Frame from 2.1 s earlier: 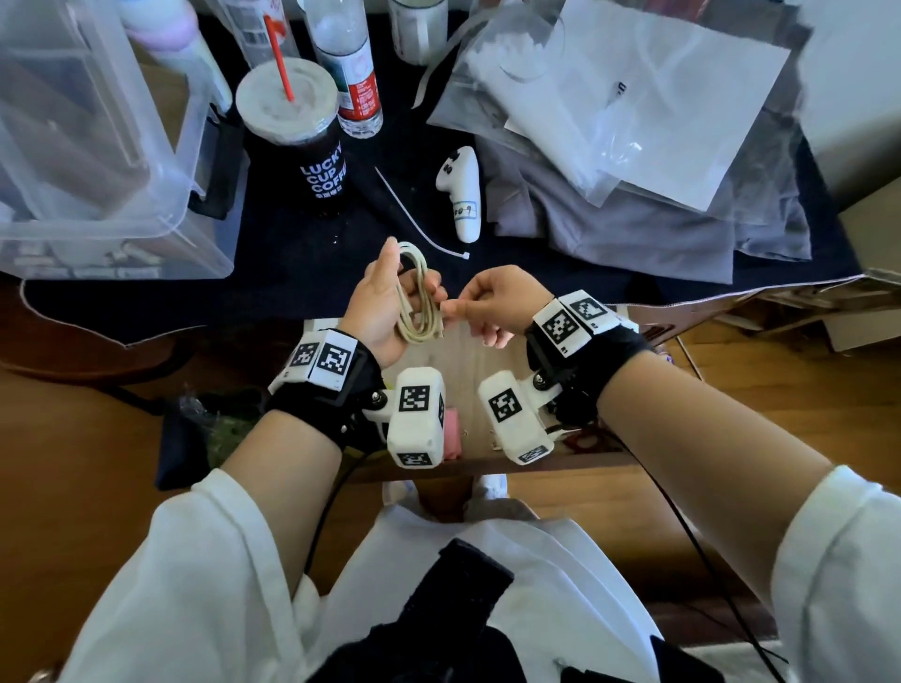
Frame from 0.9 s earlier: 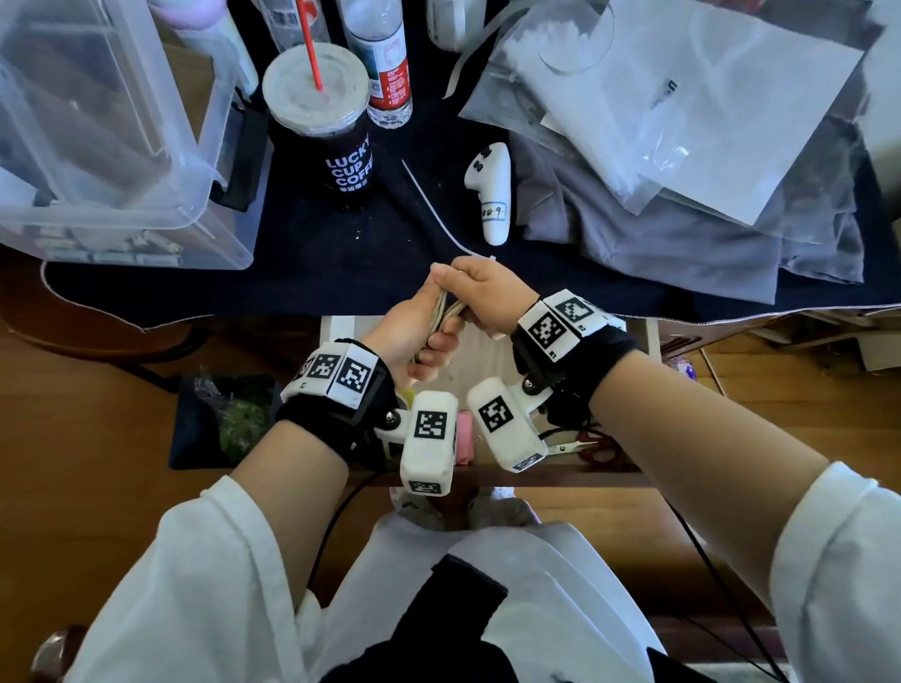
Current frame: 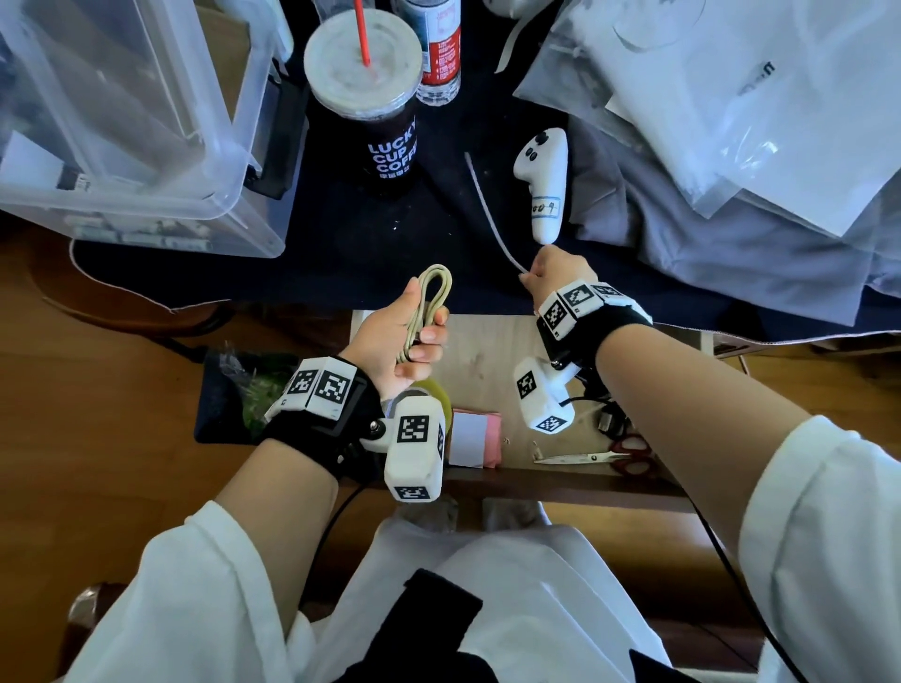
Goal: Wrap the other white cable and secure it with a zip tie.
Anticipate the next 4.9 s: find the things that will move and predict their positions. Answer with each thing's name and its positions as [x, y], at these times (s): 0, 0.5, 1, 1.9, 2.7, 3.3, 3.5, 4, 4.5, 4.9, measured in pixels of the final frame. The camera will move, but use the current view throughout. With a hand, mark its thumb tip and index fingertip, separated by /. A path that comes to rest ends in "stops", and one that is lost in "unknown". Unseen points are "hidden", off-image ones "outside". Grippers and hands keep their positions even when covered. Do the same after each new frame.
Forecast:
cream-white coiled cable: [425, 310] [448, 301] [482, 274] [508, 290] [542, 291] [502, 272] [509, 266] [526, 266] [548, 290] [549, 290]
white zip tie: [489, 218] [568, 157] [502, 271] [577, 257] [543, 281] [540, 271] [565, 234] [580, 266] [590, 315] [592, 315]
left hand: [415, 277]/[439, 320] [437, 264]/[466, 312] [459, 230]/[508, 280] [496, 245]/[532, 304] [541, 245]/[578, 297] [493, 230]/[542, 263] [499, 226]/[550, 257] [516, 229]/[561, 266] [563, 242]/[578, 282] [563, 263]/[569, 293]
right hand: [527, 274]/[539, 270] [564, 226]/[546, 250] [541, 328]/[552, 340] [592, 264]/[590, 275] [566, 287]/[571, 310] [570, 270]/[592, 262] [591, 262]/[586, 204] [613, 217]/[603, 252] [560, 251]/[588, 292] [561, 259]/[588, 297]

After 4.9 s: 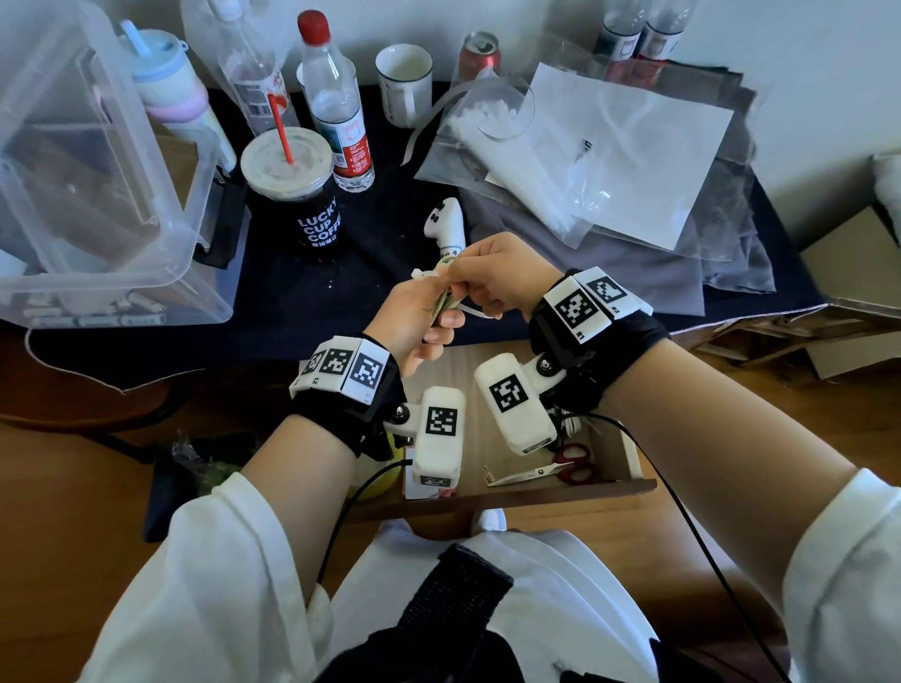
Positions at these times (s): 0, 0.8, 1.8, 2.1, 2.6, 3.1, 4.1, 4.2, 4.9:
cream-white coiled cable: [442, 300] [451, 309] [475, 326] [476, 334] [436, 300] [440, 304] [466, 333] [467, 329] [427, 313]
white zip tie: [473, 311] [478, 317] [487, 335] [496, 345] [467, 317] [471, 319] [486, 346] [485, 347] [455, 297]
left hand: [451, 281]/[454, 298] [455, 286]/[465, 300] [482, 296]/[479, 326] [481, 301]/[481, 334] [432, 268]/[465, 298] [440, 291]/[464, 293] [464, 311]/[477, 333] [476, 301]/[481, 330] [422, 310]/[452, 324]
right hand: [445, 275]/[465, 296] [448, 280]/[466, 300] [433, 297]/[433, 301] [436, 293]/[444, 307] [455, 236]/[472, 282] [439, 284]/[451, 300] [439, 287]/[450, 299] [445, 283]/[453, 287] [463, 263]/[472, 263]

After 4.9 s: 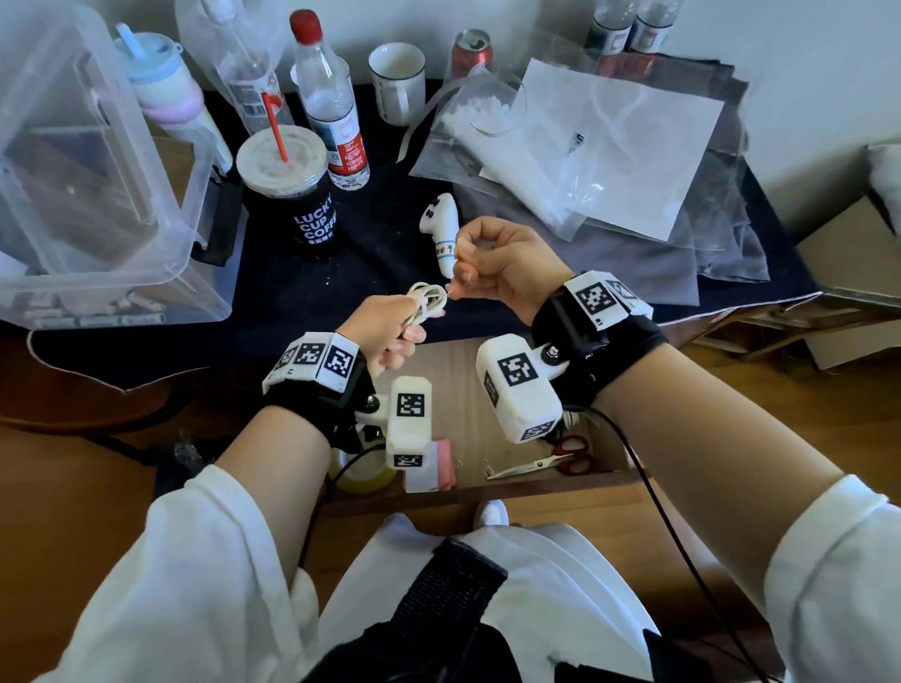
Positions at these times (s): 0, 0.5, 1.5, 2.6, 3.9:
cream-white coiled cable: [422, 306] [431, 284] [435, 271] [413, 266] [440, 288]
white zip tie: [449, 289] [475, 320] [463, 284] [456, 261] [472, 207]
left hand: [417, 303]/[447, 317] [436, 277]/[440, 304] [455, 262]/[454, 298] [413, 244]/[439, 261] [443, 277]/[475, 284]
right hand: [456, 254]/[464, 253] [439, 294]/[443, 316] [446, 285]/[463, 295] [465, 257]/[484, 259] [462, 212]/[447, 229]

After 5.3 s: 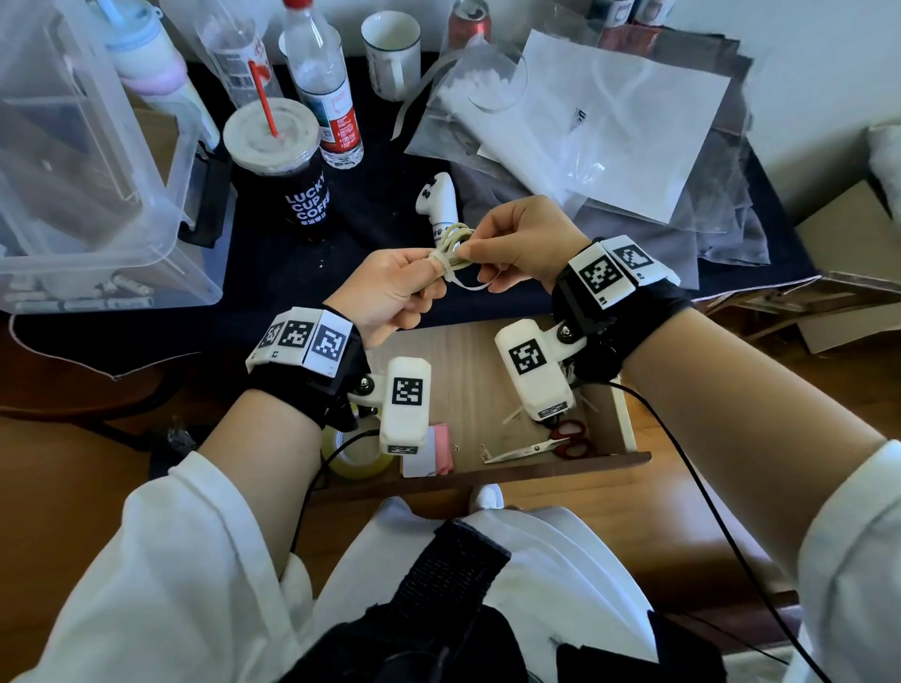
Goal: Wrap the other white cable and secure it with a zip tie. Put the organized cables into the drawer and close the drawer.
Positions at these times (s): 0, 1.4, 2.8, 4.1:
cream-white coiled cable: [448, 253] [464, 312] [485, 356] [508, 391]
white zip tie: [460, 282] [452, 289] [489, 351] [521, 377]
left hand: [446, 260]/[461, 269] [459, 324]/[468, 330] [486, 356]/[497, 374] [477, 381]/[490, 367]
right hand: [456, 251]/[470, 256] [430, 262]/[430, 267] [488, 364]/[479, 358] [534, 388]/[527, 377]

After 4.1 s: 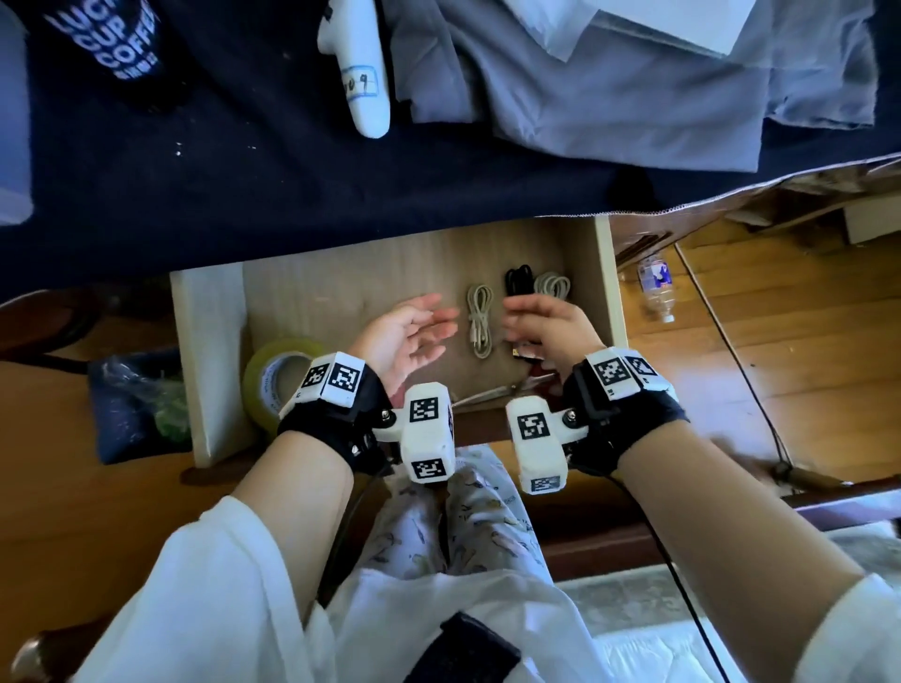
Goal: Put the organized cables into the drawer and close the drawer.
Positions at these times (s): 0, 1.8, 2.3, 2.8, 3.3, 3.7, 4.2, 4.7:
red-handled scissors: [510, 389] [503, 391] [509, 390] [506, 399] [500, 405] [440, 341] [432, 357] [425, 343]
white coiled cable: [553, 290] [553, 290] [553, 290] [553, 290] [553, 290] [553, 290] [553, 290] [540, 261]
left hand: [429, 318]/[445, 298] [460, 404]/[457, 405] [462, 397]/[468, 405] [459, 401]/[468, 405] [425, 344]/[444, 347] [376, 323]/[395, 309] [353, 346]/[367, 367] [415, 291]/[434, 288]
right hand: [506, 323]/[498, 307] [499, 366]/[511, 373] [506, 373]/[515, 381] [503, 388]/[508, 386] [515, 396]/[493, 390] [427, 320]/[428, 323] [414, 342]/[421, 344] [490, 289]/[492, 271]

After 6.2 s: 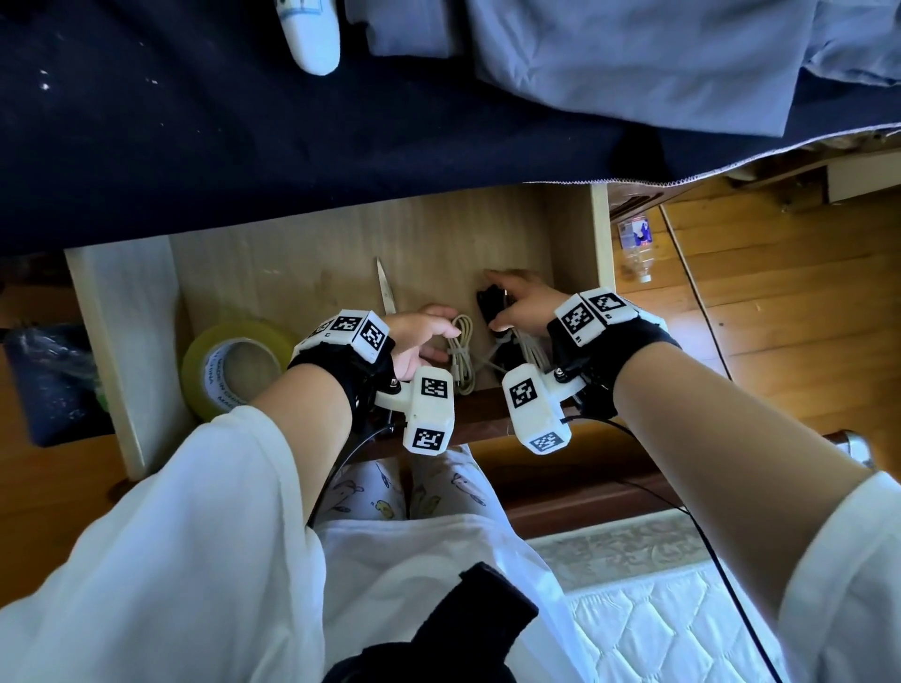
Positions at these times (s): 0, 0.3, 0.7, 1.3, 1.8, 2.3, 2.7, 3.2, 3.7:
cream-white coiled cable: [462, 352] [464, 353] [464, 358] [393, 513] [393, 513] [393, 513] [393, 513] hidden hidden
white zip tie: [467, 353] [470, 353] [468, 356] [456, 369] [447, 380] [447, 380] [447, 380] hidden hidden
white coiled cable: [532, 344] [534, 343] [537, 350] [472, 551] [472, 551] [472, 551] [472, 551] hidden hidden
wooden drawer: [359, 321] [359, 321] [359, 321] [359, 321] [359, 321] [372, 323] [373, 310] [367, 235] [374, 212]
left hand: [455, 338]/[464, 322] [457, 336]/[467, 322] [453, 329]/[458, 314] [293, 440]/[318, 456] [289, 509]/[301, 488] [310, 486]/[302, 481] [332, 442]/[341, 438] [312, 317]/[307, 288] [299, 242]/[300, 213]
right hand: [494, 329]/[484, 273] [510, 328]/[511, 311] [511, 320]/[515, 311] [408, 433]/[412, 470] [430, 444]/[434, 437] [424, 439]/[434, 446] [445, 393]/[461, 420] [445, 284]/[452, 263] [445, 230]/[454, 203]

